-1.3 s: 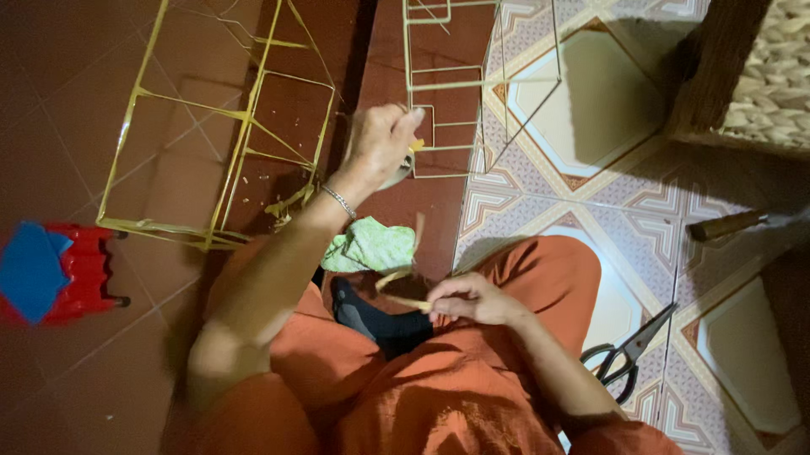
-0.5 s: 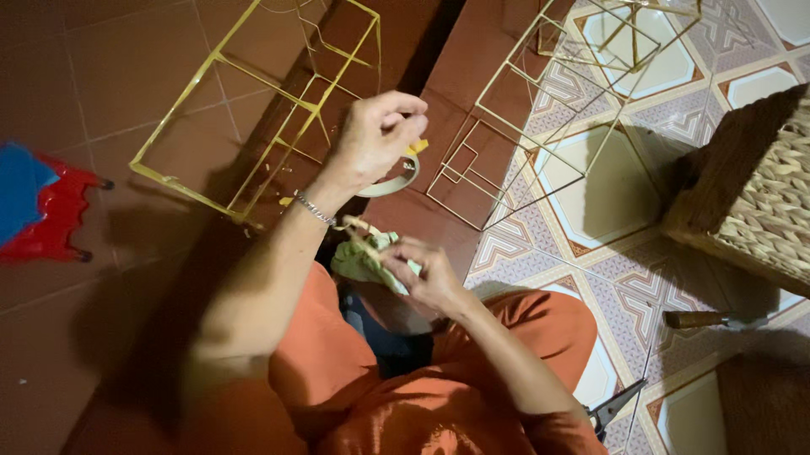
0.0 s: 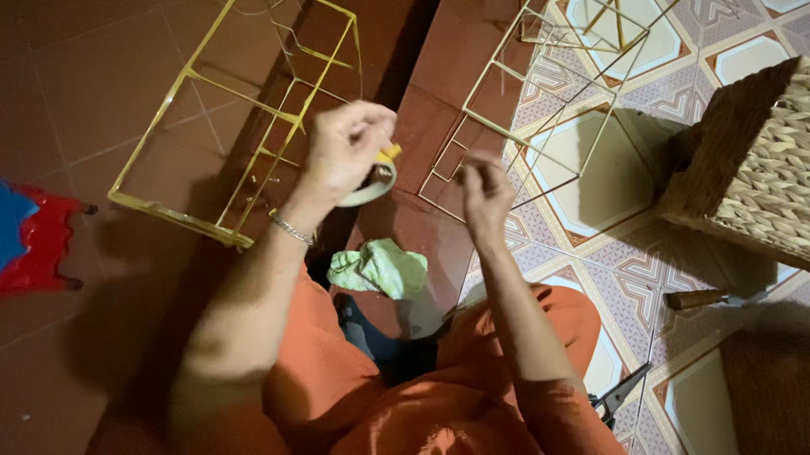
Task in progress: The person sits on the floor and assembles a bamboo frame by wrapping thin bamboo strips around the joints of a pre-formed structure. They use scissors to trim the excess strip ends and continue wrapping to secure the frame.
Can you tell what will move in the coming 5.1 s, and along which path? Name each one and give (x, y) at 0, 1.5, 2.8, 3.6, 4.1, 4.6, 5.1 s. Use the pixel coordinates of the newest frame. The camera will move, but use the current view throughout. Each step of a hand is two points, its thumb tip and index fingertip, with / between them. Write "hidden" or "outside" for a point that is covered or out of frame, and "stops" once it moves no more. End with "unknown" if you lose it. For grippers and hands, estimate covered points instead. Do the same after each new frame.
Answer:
yellow tape roll: (371, 178) (389, 194) (290, 189) (437, 217) (463, 219) (505, 210) (506, 174)
left hand: (389, 125)/(393, 120) (409, 158)/(411, 153) (283, 135)/(283, 111) (441, 203)/(469, 157) (486, 224)/(508, 170) (494, 216)/(502, 217) (535, 181)/(537, 171)
right hand: (466, 165)/(466, 152) (509, 54)/(522, 51) (340, 222)/(357, 190) (470, 219)/(470, 205) (491, 219)/(491, 220) (572, 202)/(570, 206) (585, 179)/(583, 183)

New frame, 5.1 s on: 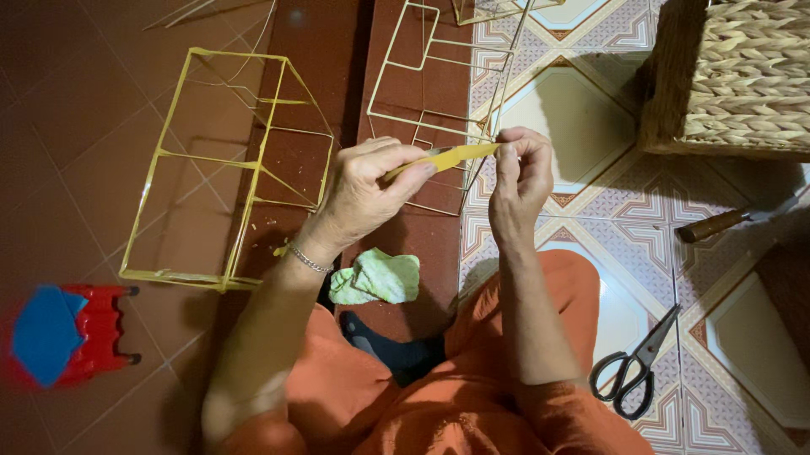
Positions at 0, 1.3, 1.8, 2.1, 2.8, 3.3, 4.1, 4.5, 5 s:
yellow tape roll: (415, 166) (366, 147) (375, 164) (401, 160) (428, 180) (422, 176) (419, 183) (444, 219) (482, 200)
bare bamboo house frame: (437, 101) (490, 106) (471, 104) (464, 98) (473, 99) (471, 96) (467, 100) (470, 103) (480, 94)
left hand: (427, 166)/(427, 156) (358, 128)/(345, 132) (337, 132)/(344, 140) (350, 129)/(360, 140) (393, 160)/(397, 165) (440, 176)/(425, 176) (436, 169)/(432, 170) (464, 189)/(461, 169) (511, 156)/(515, 148)
right hand: (506, 145)/(508, 150) (576, 135)/(583, 135) (571, 137)/(558, 131) (541, 151)/(542, 146) (484, 185)/(482, 186) (540, 156)/(541, 163) (529, 164)/(534, 168) (518, 201)/(525, 203) (515, 208)/(519, 209)

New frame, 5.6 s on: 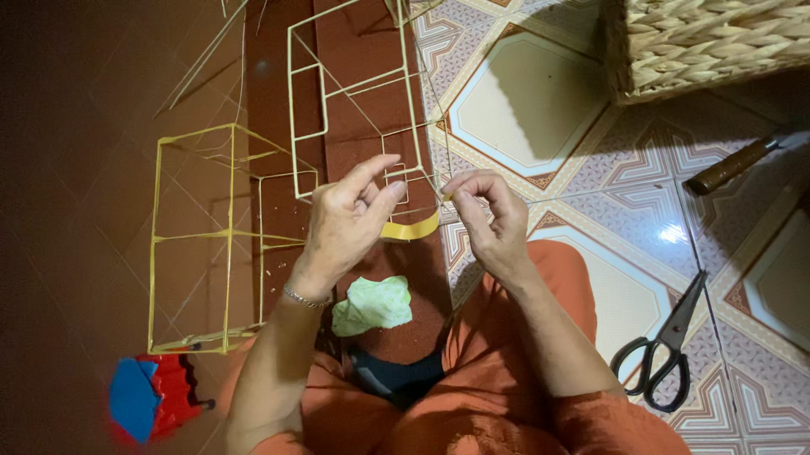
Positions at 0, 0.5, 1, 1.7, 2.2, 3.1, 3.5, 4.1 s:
yellow tape roll: (395, 230) (397, 252) (398, 261) (372, 243) (366, 229) stops
bare bamboo house frame: (364, 111) (355, 138) (355, 138) (355, 138) (355, 138) (358, 136) (341, 136) (336, 140)
black-handled scissors: (666, 341) (666, 341) (666, 341) (666, 341) (665, 330) (473, 213) (438, 185) (449, 195)
left hand: (399, 191)/(395, 159) (404, 243)/(403, 225) (407, 269)/(408, 260) (422, 251)/(417, 257) (375, 230)/(363, 233) (361, 219)/(349, 234) (366, 223)/(352, 231) (364, 223)/(353, 229)
right hand: (463, 196)/(462, 197) (461, 207)/(459, 209) (466, 226)/(468, 228) (513, 254)/(514, 252) (645, 359)/(672, 349) (518, 251)/(546, 178) (494, 210)/(496, 157) (478, 179)/(467, 136)

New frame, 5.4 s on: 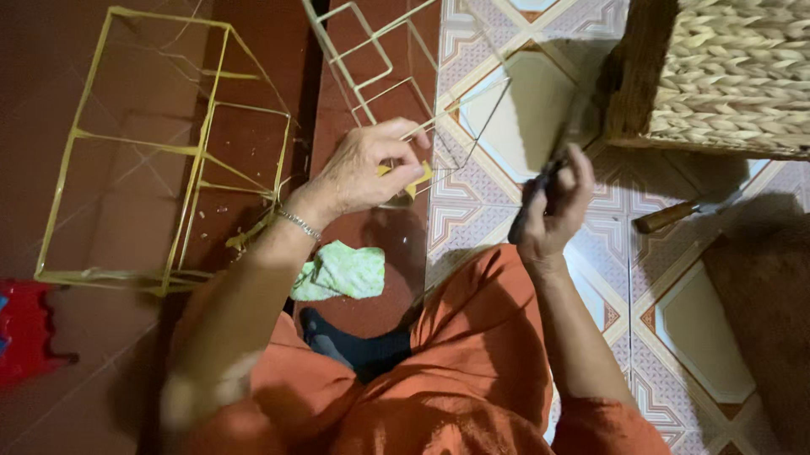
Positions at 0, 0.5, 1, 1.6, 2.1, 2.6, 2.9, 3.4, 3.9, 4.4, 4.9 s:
yellow tape roll: (395, 183) (394, 185) (385, 197) (384, 197) (376, 199) (389, 207) (398, 218) (386, 215) (426, 188) (424, 178) (418, 180)
bare bamboo house frame: (411, 88) (407, 88) (440, 101) (437, 93) (446, 101) (446, 95) (449, 88) (449, 88) (449, 88) (441, 90) (436, 93)
black-handled scissors: (554, 164) (535, 158) (563, 236) (569, 238) (579, 240) stops
left hand: (418, 171)/(408, 173) (413, 171)/(409, 171) (409, 185)/(401, 187) (410, 196)/(393, 196) (403, 203)/(389, 198) (405, 210)/(405, 199) (415, 224)/(417, 216) (413, 224)/(418, 218) (453, 194)/(459, 173) (453, 182)/(456, 162) (442, 172)/(443, 158)
right hand: (537, 187)/(569, 153) (525, 184)/(548, 158) (558, 253)/(574, 244) (509, 124)/(500, 128) (512, 149)/(501, 147) (520, 147)/(504, 144) (470, 192)/(449, 180) (464, 194)/(455, 193) (523, 150)/(530, 145) (515, 143)/(510, 144) (505, 147)/(502, 142)

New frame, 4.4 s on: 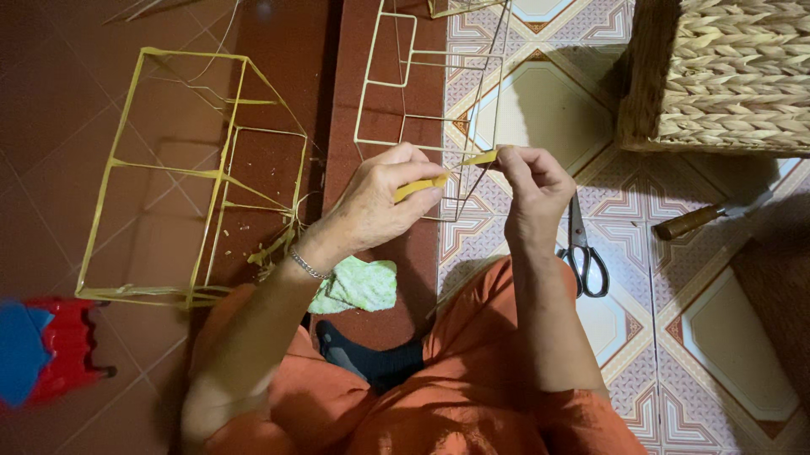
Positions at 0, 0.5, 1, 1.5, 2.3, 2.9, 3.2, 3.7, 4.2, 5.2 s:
yellow tape roll: (415, 190) (410, 192) (405, 188) (362, 172) (319, 149) (315, 158) (312, 162) hidden hidden hidden
left hand: (440, 193)/(444, 173) (430, 183)/(432, 170) (428, 177)/(432, 165) (386, 172)/(386, 178) (355, 146)/(336, 144) (391, 164)/(370, 165) (385, 155)/(381, 163) (404, 165)/(397, 162) (463, 180)/(447, 184) (491, 191)/(472, 194)
right hand: (506, 152)/(502, 152) (497, 156)/(495, 151) (489, 162)/(482, 164) (508, 152)/(500, 156) (502, 158)/(497, 160) (515, 146)/(503, 158) (508, 137)/(520, 117) (497, 134)/(509, 128) (542, 93)/(544, 94) (538, 62)/(540, 53)

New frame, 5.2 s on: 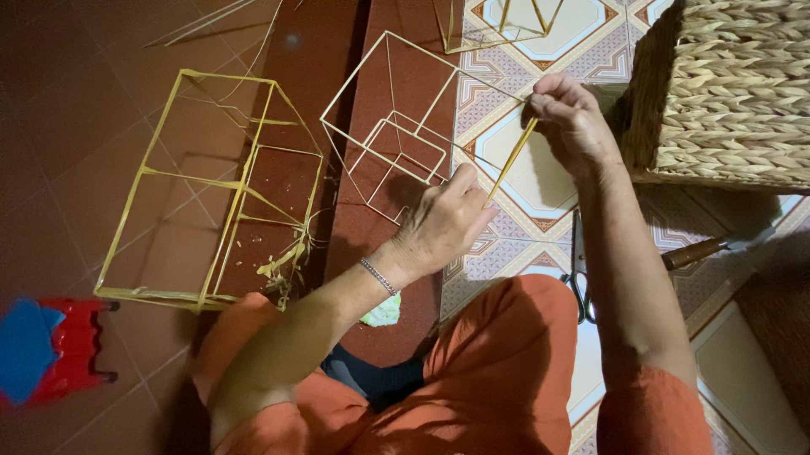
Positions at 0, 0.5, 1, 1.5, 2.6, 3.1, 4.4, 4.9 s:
yellow tape roll: hidden hidden hidden hidden (448, 215) (395, 214) (303, 176) (322, 191)
bare bamboo house frame: (424, 136) (422, 138) (416, 148) (418, 137) (425, 147) (440, 166) (449, 160) (446, 162)
left hand: (491, 210)/(473, 213) (497, 217)/(479, 213) (505, 213)/(485, 208) (479, 221)/(491, 159) (466, 246)/(460, 233) (419, 214)/(401, 224) (337, 167)/(306, 164) (351, 195)/(347, 187)
right hand: (537, 98)/(539, 90) (542, 102)/(531, 111) (535, 95)/(525, 105) (502, 192)/(489, 191) (512, 197)/(509, 200) (534, 200)/(532, 210) (533, 206)/(535, 215) (551, 188)/(549, 197)

